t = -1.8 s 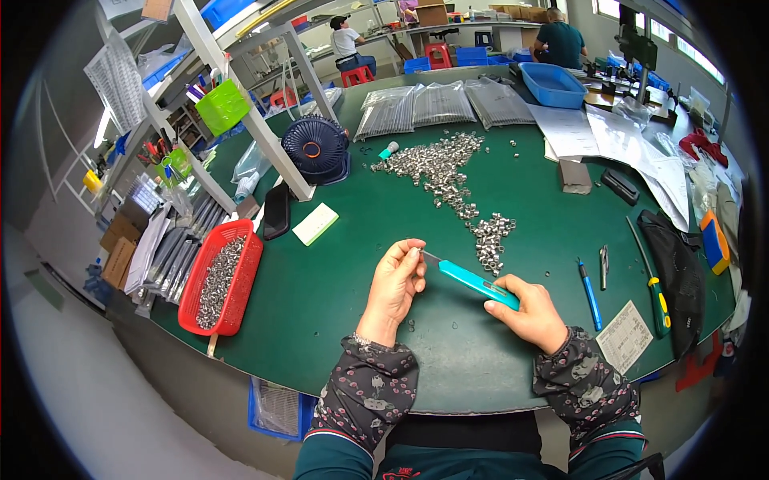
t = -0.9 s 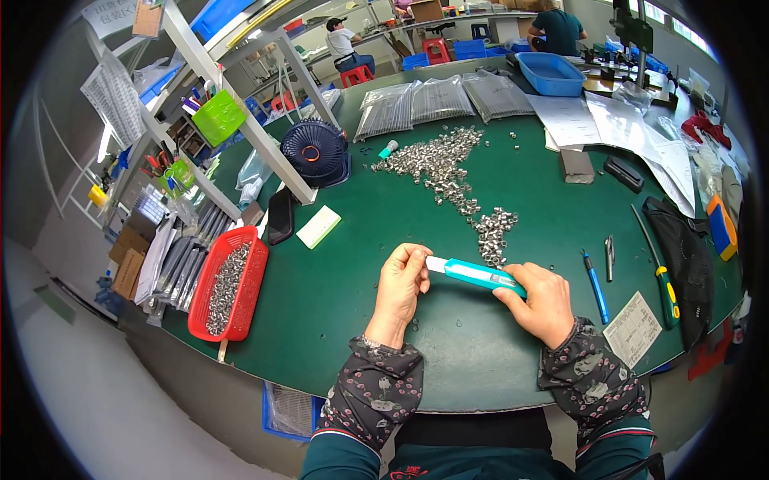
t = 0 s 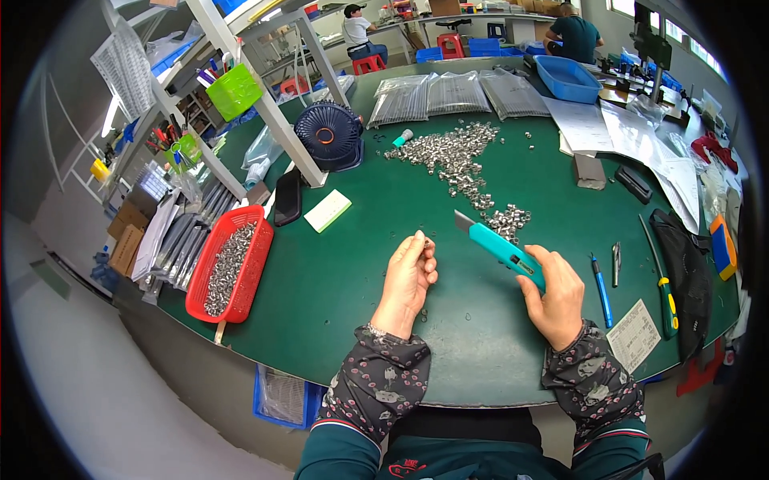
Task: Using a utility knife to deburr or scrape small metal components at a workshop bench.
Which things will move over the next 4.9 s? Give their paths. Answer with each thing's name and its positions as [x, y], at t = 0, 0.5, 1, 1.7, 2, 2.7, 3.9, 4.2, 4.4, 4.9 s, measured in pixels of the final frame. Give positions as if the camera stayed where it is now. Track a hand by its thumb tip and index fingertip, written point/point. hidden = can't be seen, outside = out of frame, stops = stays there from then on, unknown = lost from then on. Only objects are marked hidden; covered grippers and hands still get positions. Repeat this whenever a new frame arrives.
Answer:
teal utility knife: [502, 250] [500, 258] [495, 266] [530, 233] [679, 255] hidden [487, 263] [487, 265] [485, 263] [487, 258]
left hand: [417, 232]/[426, 246] [421, 238]/[424, 235] [425, 239]/[432, 235] [427, 239]/[432, 236] [422, 242]/[428, 239] [433, 239]/[439, 238] [422, 232]/[431, 234] [427, 230]/[436, 240] [421, 231]/[430, 248] [411, 230]/[421, 237]
right hand: [523, 278]/[532, 252] [517, 284]/[525, 260] [512, 288]/[519, 267] [541, 261]/[533, 266] [665, 297]/[634, 327] unknown

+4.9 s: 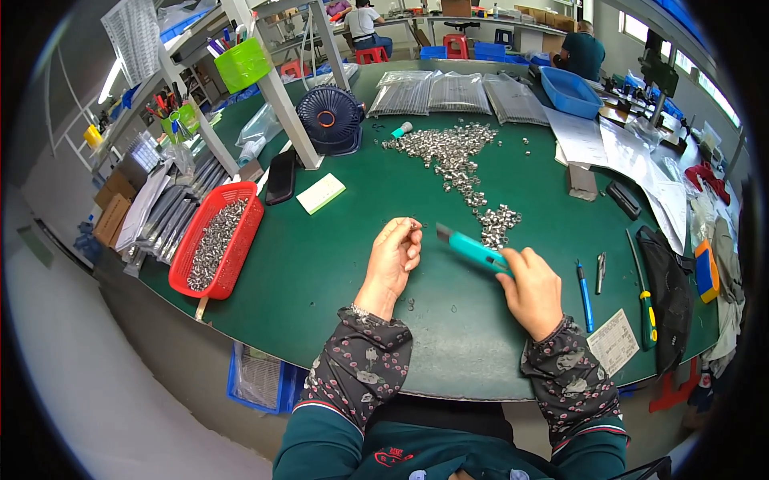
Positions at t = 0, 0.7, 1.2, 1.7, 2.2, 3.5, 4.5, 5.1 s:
left hand: [405, 219]/[414, 227] [406, 222]/[410, 217] [408, 222]/[413, 219] [408, 224]/[414, 219] [412, 223]/[422, 228] [405, 222]/[414, 221] [417, 230]/[412, 223] [418, 228]/[415, 221]
right hand: [505, 276]/[510, 257] [502, 277]/[507, 256] [497, 278]/[502, 257] stops

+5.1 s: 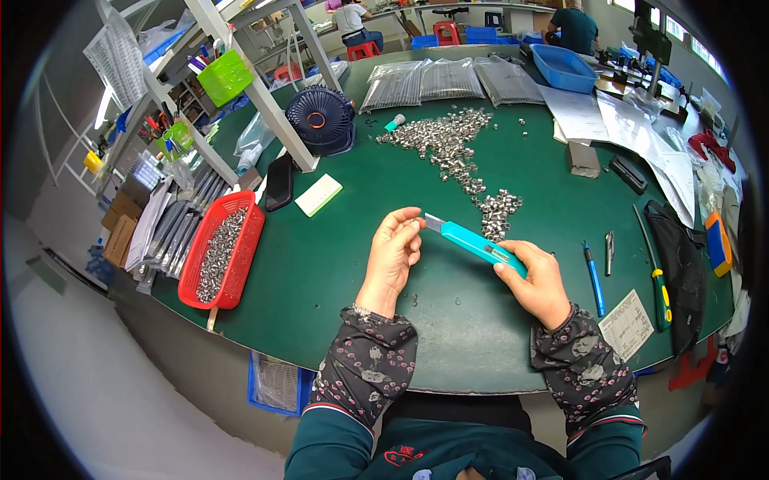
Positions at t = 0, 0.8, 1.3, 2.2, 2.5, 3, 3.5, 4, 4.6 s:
teal utility knife: [478, 245] [477, 249] [474, 249] [498, 217] [512, 205] [506, 208] [493, 229] [477, 255] [479, 254]
left hand: [417, 221]/[413, 214] [414, 220]/[416, 214] [419, 220]/[421, 214] [406, 221]/[410, 221] [478, 250]/[478, 244] [490, 255]/[490, 246] [408, 226]/[413, 222] [406, 222]/[415, 224] [413, 224]/[420, 231]
right hand: [499, 268]/[501, 247] [496, 269]/[497, 252] [498, 268]/[495, 257] [520, 248]/[528, 228] [529, 238]/[538, 217] [525, 239]/[535, 218] [512, 256]/[517, 236] [494, 276]/[500, 256] [498, 273]/[504, 253]

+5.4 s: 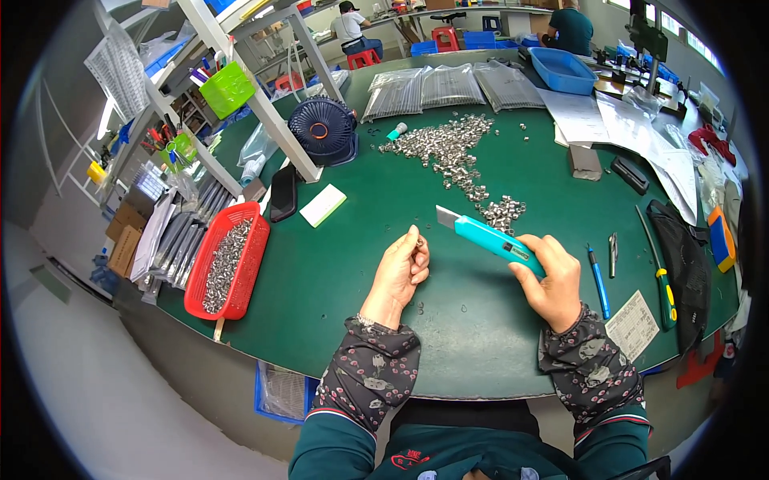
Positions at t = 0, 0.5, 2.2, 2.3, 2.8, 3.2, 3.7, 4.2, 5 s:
teal utility knife: [493, 241] [486, 250] [483, 249] [484, 249] [481, 256] [480, 257] [477, 257] [480, 258] [501, 226]
small metal component: [419, 238] [412, 232] [415, 233] [416, 233] [419, 231] [421, 235] [423, 236] [422, 235] [405, 250]
left hand: [410, 227]/[419, 246] [403, 226]/[413, 230] [407, 227]/[420, 234] [407, 227]/[419, 233] [412, 229]/[419, 226] [417, 232]/[423, 228] [417, 233]/[424, 232] [417, 231]/[424, 229] [404, 231]/[414, 237]
right hand: [512, 269]/[519, 245] [508, 275]/[514, 253] [509, 272]/[515, 248] [508, 273]/[514, 249] [502, 275]/[507, 256] [501, 276]/[504, 257] [505, 279]/[509, 254] [504, 275]/[509, 258] [523, 254]/[533, 232]

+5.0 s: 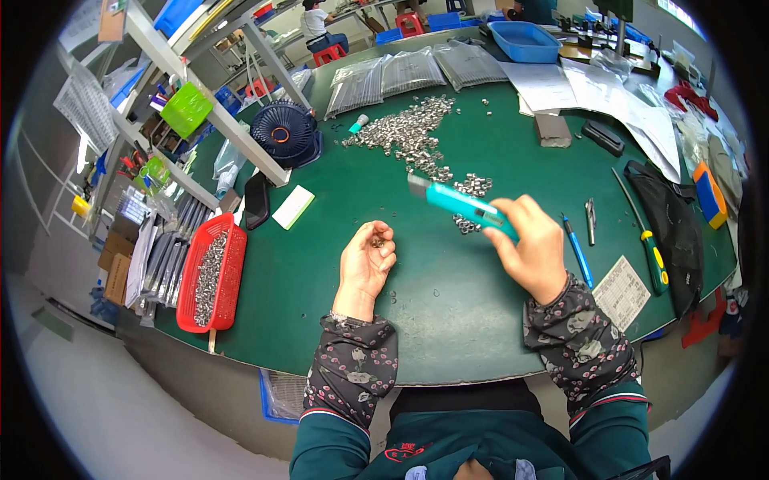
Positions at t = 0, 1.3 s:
teal utility knife: [465, 206] [454, 232]
right hand: [492, 232]/[499, 209] [477, 251]/[480, 230]

